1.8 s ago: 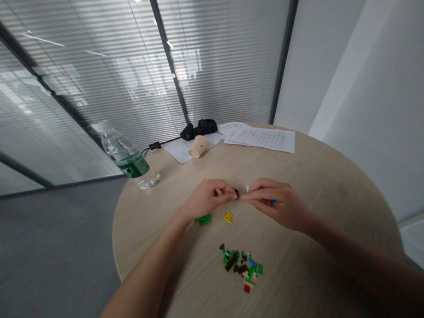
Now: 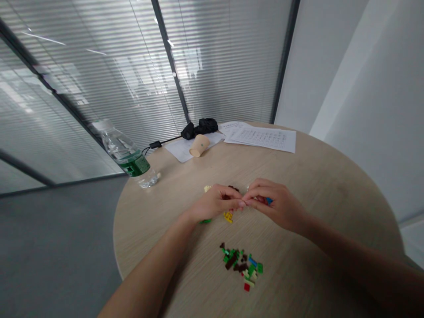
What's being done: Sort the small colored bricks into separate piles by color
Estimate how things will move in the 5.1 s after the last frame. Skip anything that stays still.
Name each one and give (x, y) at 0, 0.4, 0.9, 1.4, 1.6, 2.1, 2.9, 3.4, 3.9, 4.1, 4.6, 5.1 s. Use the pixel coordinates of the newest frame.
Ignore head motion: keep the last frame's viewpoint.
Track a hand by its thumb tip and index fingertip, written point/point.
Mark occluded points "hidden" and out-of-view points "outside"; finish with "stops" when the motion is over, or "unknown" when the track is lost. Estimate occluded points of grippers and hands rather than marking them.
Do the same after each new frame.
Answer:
long blue brick: (252, 261) (252, 261) (252, 261) (252, 261) (252, 261) (255, 263) (255, 251) (274, 196) hidden hidden hidden hidden
tiny green brick: hidden hidden hidden hidden hidden hidden hidden (253, 252) (253, 252) (253, 252) (253, 253) (249, 230)
left hand: (246, 206)/(244, 211) (221, 192)/(220, 197) (206, 187)/(209, 192) (208, 187)/(210, 190) (224, 195)/(226, 197) (228, 199)/(228, 202) (237, 242)/(243, 244) (240, 259)/(247, 259) (240, 230)/(242, 233) (216, 208)/(217, 210) (207, 211)/(205, 212) (229, 209)/(227, 214)
right hand: (245, 200)/(244, 204) (245, 206)/(237, 209) (241, 224)/(229, 224) (238, 226)/(230, 226) (250, 258)/(248, 260) (255, 262)/(252, 264) (256, 248)/(255, 249) (278, 196)/(275, 200) (261, 190)/(260, 192) (256, 200)/(255, 202) (255, 257)/(253, 259) (243, 227)/(244, 229)

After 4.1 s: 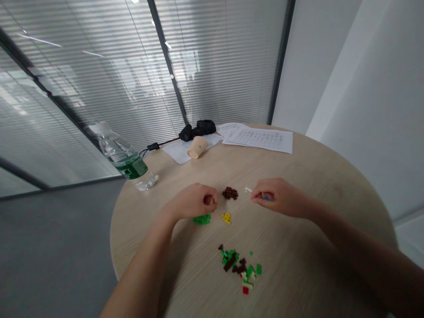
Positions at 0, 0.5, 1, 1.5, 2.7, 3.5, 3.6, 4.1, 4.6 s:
tiny green brick: (252, 254) (252, 254) (247, 231) (242, 209) hidden hidden hidden hidden hidden
flat green brick: (259, 269) (259, 269) (259, 269) (259, 269) (242, 204) (204, 214) hidden hidden hidden
left hand: (214, 209)/(216, 212) (205, 213)/(204, 214) (228, 211)/(225, 216) (241, 211)/(236, 213) (239, 203)/(236, 209) (202, 210)/(197, 215) (202, 211)/(197, 216) (209, 207)/(200, 213) (227, 211)/(223, 217)
right hand: (254, 201)/(253, 203) (254, 259)/(252, 260) (241, 229)/(242, 231) (244, 209)/(241, 209) (243, 206)/(244, 206) (237, 254)/(234, 260) (238, 253)/(233, 260) (238, 258)/(239, 260) (238, 257)/(239, 259)

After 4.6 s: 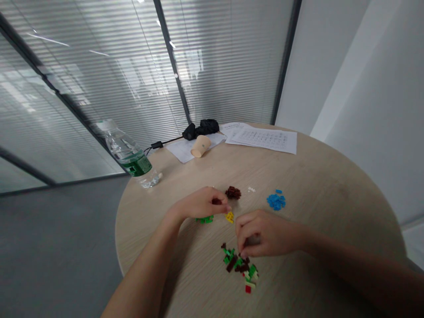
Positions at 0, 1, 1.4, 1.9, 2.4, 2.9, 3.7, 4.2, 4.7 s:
small green brick: hidden hidden hidden (228, 252) (228, 252) (228, 252) (232, 250) (240, 203) (207, 206)
left hand: (230, 210)/(226, 216) (233, 200)/(228, 208) (234, 202)/(232, 208) (238, 200)/(237, 206) (243, 209)/(242, 211) (201, 207)/(206, 210) (221, 200)/(219, 204) (242, 204)/(239, 210) (205, 203)/(206, 206)
right hand: (240, 256)/(241, 257) (241, 238)/(238, 240) (240, 251)/(238, 250) (242, 218)/(241, 220) (243, 205)/(242, 209) (241, 243)/(237, 247) (236, 246)/(233, 250) (243, 205)/(242, 207) (235, 231)/(227, 233)

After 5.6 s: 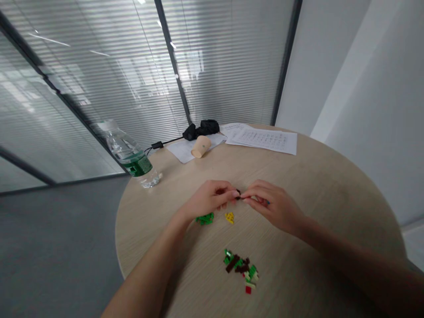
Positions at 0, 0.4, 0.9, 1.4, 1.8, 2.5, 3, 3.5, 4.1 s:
small brown brick: (240, 196) (242, 197) (226, 189) hidden hidden hidden hidden hidden hidden
small brown brick: (247, 261) (247, 261) (247, 261) (247, 261) (247, 261) (246, 200) (230, 188) hidden hidden
small green brick: (229, 254) (229, 254) (229, 254) (229, 254) (229, 254) (229, 254) (229, 254) (229, 254) (234, 246)
left hand: (238, 194)/(235, 203) (244, 200)/(241, 206) (226, 191)/(224, 195) (226, 195)/(225, 194) (225, 192)/(223, 192) (247, 202)/(245, 207) (229, 189)/(229, 189) (228, 188)/(228, 188) (230, 184)/(230, 188)
right hand: (245, 200)/(242, 202) (245, 200)/(243, 200) (249, 195)/(244, 192) (248, 242)/(246, 247) (248, 266)/(245, 267) (247, 201)/(246, 202) (248, 199)/(244, 200) (240, 236)/(233, 242) (237, 245)/(234, 249)

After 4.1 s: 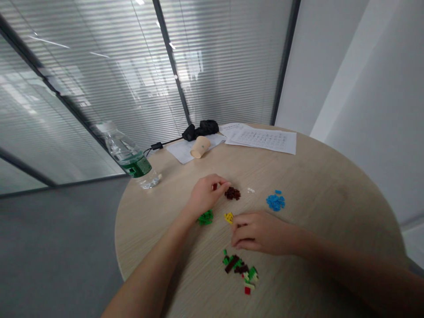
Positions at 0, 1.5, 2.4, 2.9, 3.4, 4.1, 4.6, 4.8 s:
small green brick: (233, 246) (208, 212) hidden hidden hidden hidden hidden hidden
tiny green brick: (225, 252) (225, 252) (241, 208) (208, 214) hidden hidden hidden hidden
left hand: (230, 184)/(229, 188) (205, 209)/(199, 214) (243, 210)/(236, 217) (207, 212)/(201, 219) (209, 215)/(200, 221) (221, 198)/(207, 205) (224, 201)/(212, 210) (224, 202)/(215, 210)
right hand: (236, 245)/(234, 249) (234, 250)/(225, 254) (241, 208)/(240, 210) (237, 244)/(235, 246) (234, 275)/(230, 267) (232, 267)/(231, 266) (234, 268)/(232, 268) (233, 274)/(227, 271)

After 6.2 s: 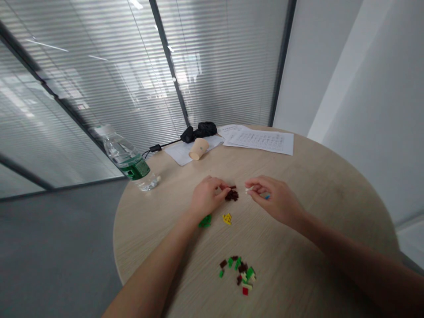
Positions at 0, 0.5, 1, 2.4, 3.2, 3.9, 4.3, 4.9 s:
small brown brick: (235, 258) (235, 258) (234, 258) (243, 201) (226, 189) hidden hidden hidden
small square green brick: (230, 261) (230, 261) (230, 262) (231, 252) (231, 252) (231, 252) (231, 252) (239, 204)
left hand: (229, 190)/(228, 191) (227, 191)/(226, 192) (226, 191)/(225, 191) (244, 202)/(244, 208) (225, 191)/(225, 192) (226, 191)/(225, 193) (227, 186)/(227, 189) (240, 204)/(240, 207)
right hand: (249, 191)/(245, 188) (245, 209)/(241, 211) (237, 258)/(231, 265) (244, 201)/(245, 203) (247, 199)/(240, 200) (240, 220)/(235, 224) (231, 253)/(230, 255) (240, 205)/(242, 207)

